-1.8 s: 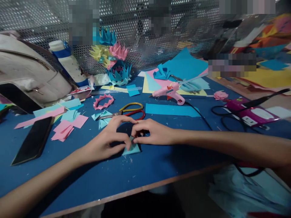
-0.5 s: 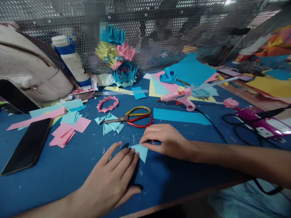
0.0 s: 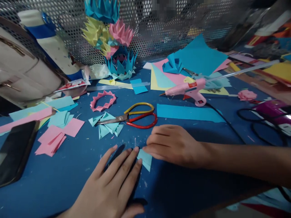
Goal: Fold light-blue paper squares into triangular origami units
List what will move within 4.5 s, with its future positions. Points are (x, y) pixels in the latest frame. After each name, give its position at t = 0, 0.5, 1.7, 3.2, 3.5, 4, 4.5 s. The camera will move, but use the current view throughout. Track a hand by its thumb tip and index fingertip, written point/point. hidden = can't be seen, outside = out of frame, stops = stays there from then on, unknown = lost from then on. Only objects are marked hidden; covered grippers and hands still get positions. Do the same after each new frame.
left hand: (146, 204)/(143, 163) (146, 204)/(142, 164) (145, 205)/(143, 164) (144, 198)/(142, 164) stops
right hand: (149, 151)/(146, 148) (150, 153)/(147, 152) (157, 155)/(162, 154) (146, 159)/(141, 150) (147, 155)/(144, 151) (147, 158)/(143, 149) (151, 152)/(144, 152)

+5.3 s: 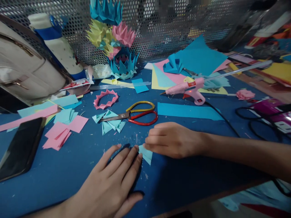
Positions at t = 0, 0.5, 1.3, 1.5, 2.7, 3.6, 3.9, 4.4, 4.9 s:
left hand: (146, 193)/(143, 159) (145, 190)/(143, 159) (143, 183)/(141, 158) (144, 185)/(142, 158) (142, 185)/(144, 158) (142, 185)/(144, 160) (142, 184)/(145, 159) (141, 185)/(144, 159) (145, 148)/(141, 147)
right hand: (152, 147)/(149, 148) (152, 146)/(148, 147) (149, 145)/(145, 145) (150, 146)/(143, 146) (156, 153)/(156, 148) (149, 145)/(150, 148) (150, 152)/(152, 150) (159, 154)/(169, 151) (151, 149)/(155, 148)

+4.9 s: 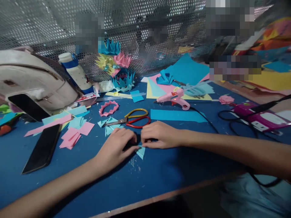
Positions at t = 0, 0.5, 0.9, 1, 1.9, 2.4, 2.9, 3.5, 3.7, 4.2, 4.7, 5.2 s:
light-blue folded paper triangle: (141, 151) (141, 152) (137, 154) (137, 152) (123, 134) (128, 142) (126, 140) (124, 133) (126, 131) (125, 136) stops
left hand: (139, 145)/(135, 145) (141, 146)/(139, 141) (139, 145)/(139, 139) (139, 143)/(138, 137) (125, 139)/(127, 136) (128, 141)/(129, 138) (126, 140)/(127, 136) (108, 122)/(108, 120) (77, 112)/(75, 107) unknown
right hand: (142, 146)/(147, 145) (141, 144)/(143, 144) (143, 133)/(145, 136) (143, 134)/(146, 137) (121, 140)/(132, 141) (123, 143)/(136, 148) (121, 141)/(135, 146) (123, 128)/(136, 138) (123, 132)/(136, 136) (126, 129)/(131, 130) (127, 127)/(130, 130) (127, 128)/(131, 133)

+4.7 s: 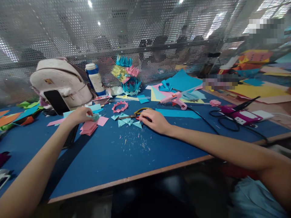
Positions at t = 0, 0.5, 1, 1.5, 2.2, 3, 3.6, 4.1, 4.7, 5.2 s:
light-blue paper square: (95, 117) (95, 116) (95, 115) (94, 116) (96, 116) (112, 113) (135, 128) (136, 130) (134, 130) (138, 135)
left hand: (94, 117)/(93, 113) (95, 117)/(94, 113) (95, 114)/(94, 110) (97, 107)/(95, 103) (100, 108)/(99, 103) (112, 108)/(111, 106) (132, 125)/(133, 123) (134, 126)/(137, 123) (133, 123)/(136, 119) (137, 133)/(136, 131)
right hand: (140, 117)/(142, 121) (140, 117)/(142, 123) (138, 122)/(141, 124) (141, 117)/(143, 120) (140, 118)/(142, 122) (140, 116)/(142, 118) (138, 122)/(140, 124) (138, 129)/(133, 127) (138, 128)/(130, 125) (139, 133)/(138, 128)

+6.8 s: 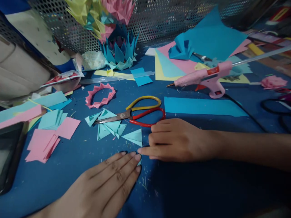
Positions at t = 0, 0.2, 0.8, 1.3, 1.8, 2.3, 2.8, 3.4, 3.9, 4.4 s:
light-blue paper square: (139, 161) (139, 163) (137, 167) stops
left hand: (121, 191)/(143, 173) (118, 190)/(140, 172) (113, 183)/(138, 169) (116, 182)/(138, 172) (115, 183)/(139, 171) (114, 180)/(140, 171) (115, 187)/(139, 172) (125, 195)/(139, 173) (122, 193)/(139, 176) (123, 192)/(139, 174)
right hand: (152, 156)/(143, 151) (151, 153)/(144, 152) (154, 152)/(143, 152) (156, 153)/(143, 153) (154, 170)/(154, 165) (153, 163)/(147, 159) (152, 162)/(146, 159) (154, 162)/(147, 160) (154, 173)/(145, 160) (152, 170)/(144, 156)

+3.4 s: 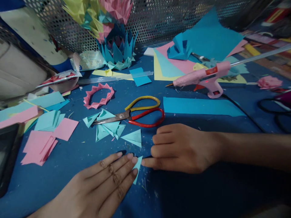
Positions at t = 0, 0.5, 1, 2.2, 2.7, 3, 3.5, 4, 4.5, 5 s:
left hand: (124, 197)/(139, 174) (121, 195)/(139, 177) (122, 194)/(138, 175) (120, 200)/(138, 176) (118, 198)/(137, 180) (118, 200)/(137, 178) (118, 184)/(141, 171) (122, 187)/(141, 175) (126, 193)/(140, 176) (120, 196)/(141, 178)
right hand: (153, 163)/(146, 161) (154, 174)/(144, 161) (152, 171)/(143, 157) (152, 168)/(142, 156) (151, 165)/(142, 156) (152, 161)/(147, 157) (153, 177)/(149, 166) (152, 176)/(151, 166) stops

